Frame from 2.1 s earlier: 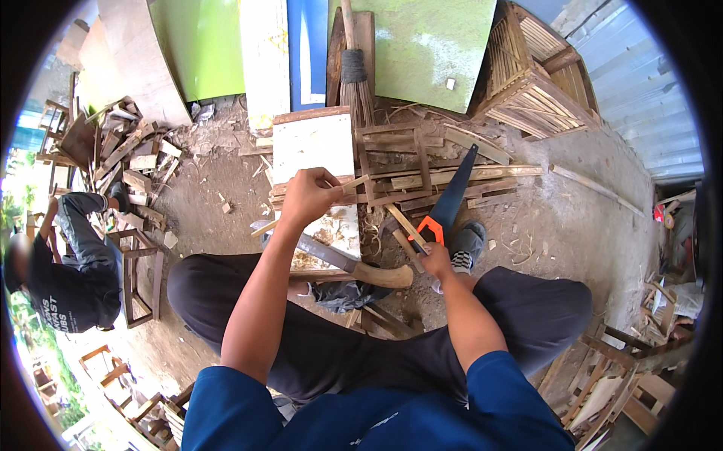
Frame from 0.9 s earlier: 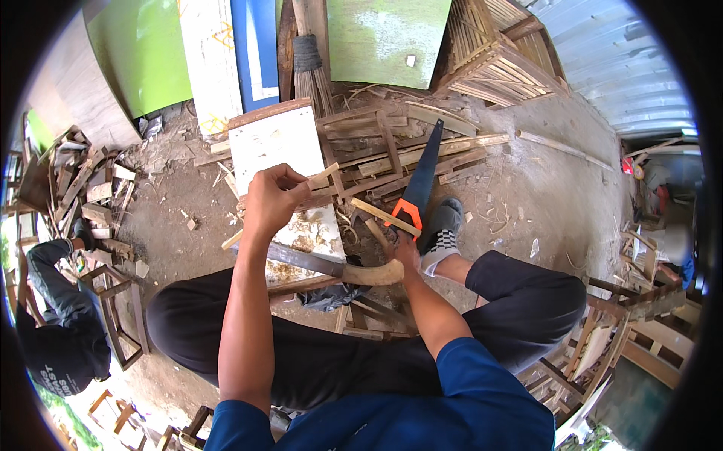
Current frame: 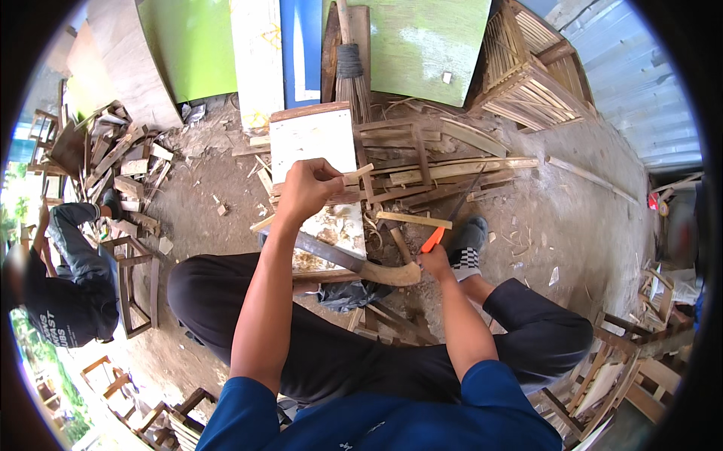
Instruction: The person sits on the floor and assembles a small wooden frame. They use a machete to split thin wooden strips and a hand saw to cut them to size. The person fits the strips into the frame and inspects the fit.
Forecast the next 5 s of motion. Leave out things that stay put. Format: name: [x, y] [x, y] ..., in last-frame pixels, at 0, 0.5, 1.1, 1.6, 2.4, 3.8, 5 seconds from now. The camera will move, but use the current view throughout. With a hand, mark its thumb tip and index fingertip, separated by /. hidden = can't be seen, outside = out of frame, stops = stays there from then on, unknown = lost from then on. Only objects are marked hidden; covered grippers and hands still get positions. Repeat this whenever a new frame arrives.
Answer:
hand saw with orange handle: [451, 216] [514, 232] [373, 213] [363, 207] [370, 198] [368, 205] [355, 188]
long thin wooden strip: [313, 196] [317, 193] [313, 199] [322, 210] [323, 210] [320, 211] [326, 205]
left hand: [341, 182]/[337, 183] [349, 181]/[344, 179] [347, 181]/[344, 180] [349, 188]/[346, 183] [348, 194]/[346, 188] [343, 190]/[341, 185] [359, 191]/[351, 186]
right hand: [418, 253]/[421, 248] [499, 262]/[494, 273] [401, 261]/[402, 265] [438, 251]/[434, 267] [443, 251]/[435, 264] [439, 263]/[439, 275] [431, 245]/[427, 259]

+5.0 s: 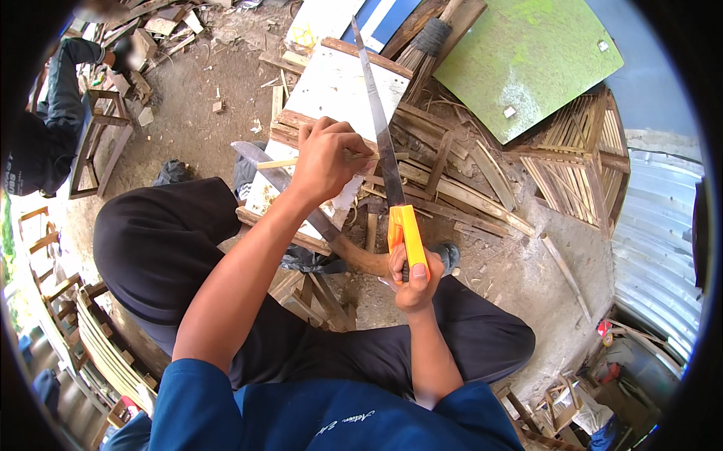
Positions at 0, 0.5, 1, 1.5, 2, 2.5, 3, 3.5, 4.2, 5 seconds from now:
hand saw with orange handle: [391, 175] [390, 173] [390, 172] [391, 177] [396, 215] [393, 196] [394, 203] [394, 204] [396, 211] [393, 219]
left hand: [368, 165]/[364, 155] [370, 163]/[367, 157] [370, 161]/[364, 157] [371, 159]/[365, 156] [367, 153]/[359, 150] [367, 155]/[362, 152] [367, 157]/[365, 153] [367, 151]/[361, 147] [356, 112]/[352, 124] [357, 114]/[351, 121]
right hand: [416, 266]/[400, 271] [414, 264]/[400, 272] [411, 260]/[401, 270] [409, 257]/[400, 269] [412, 299]/[404, 305] [411, 280]/[404, 288] [412, 294]/[403, 300] [413, 295]/[402, 302] [403, 301]/[399, 306] [397, 303]/[392, 306]

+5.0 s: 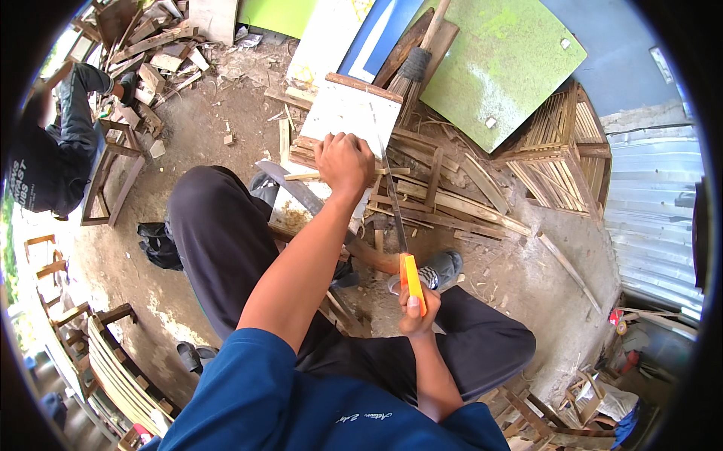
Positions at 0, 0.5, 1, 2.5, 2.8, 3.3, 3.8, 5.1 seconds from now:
hand saw with orange handle: [399, 223] [400, 216] [449, 202] [442, 131] [449, 149] [420, 296] [374, 307] [349, 308]
long thin wooden strip: [347, 174] [348, 173] [344, 172] [313, 189] [323, 202] [334, 223] [331, 230] [326, 240]
machete with wooden handle: [329, 222] [329, 222] hidden [363, 135] [362, 132] [368, 139] stops
left hand: [359, 138]/[355, 145] [360, 138]/[356, 146] [373, 173]/[366, 165] [343, 199]/[341, 193] [349, 210]/[348, 204] [357, 233]/[359, 226] [349, 236]/[343, 235] [349, 255]/[349, 242]
right hand: [410, 295]/[406, 303] [411, 286]/[409, 291] [428, 264]/[419, 269] [434, 159]/[434, 154] [441, 163]/[442, 159] [411, 347]/[389, 345] [366, 377]/[342, 367] [331, 388]/[319, 381]

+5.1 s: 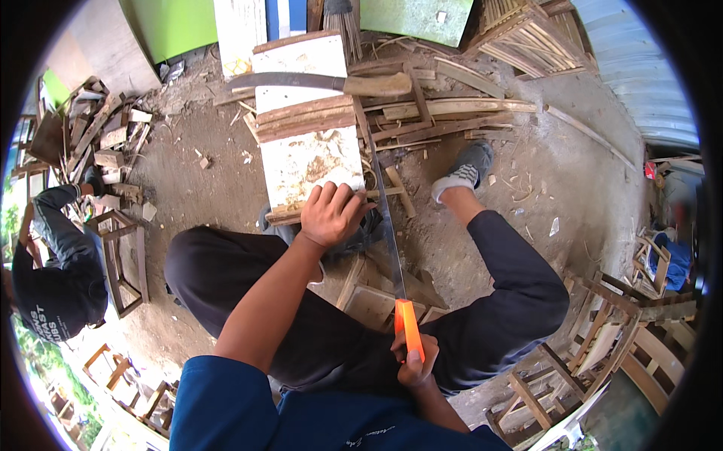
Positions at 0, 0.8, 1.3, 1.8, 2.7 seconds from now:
hand saw with orange handle: [393, 257] [393, 256] [399, 263] [392, 242] [398, 262]
right hand: [410, 350]/[396, 347] [408, 339]/[395, 343] [416, 339]/[399, 344] [408, 327]/[398, 335] [424, 347]/[403, 349]

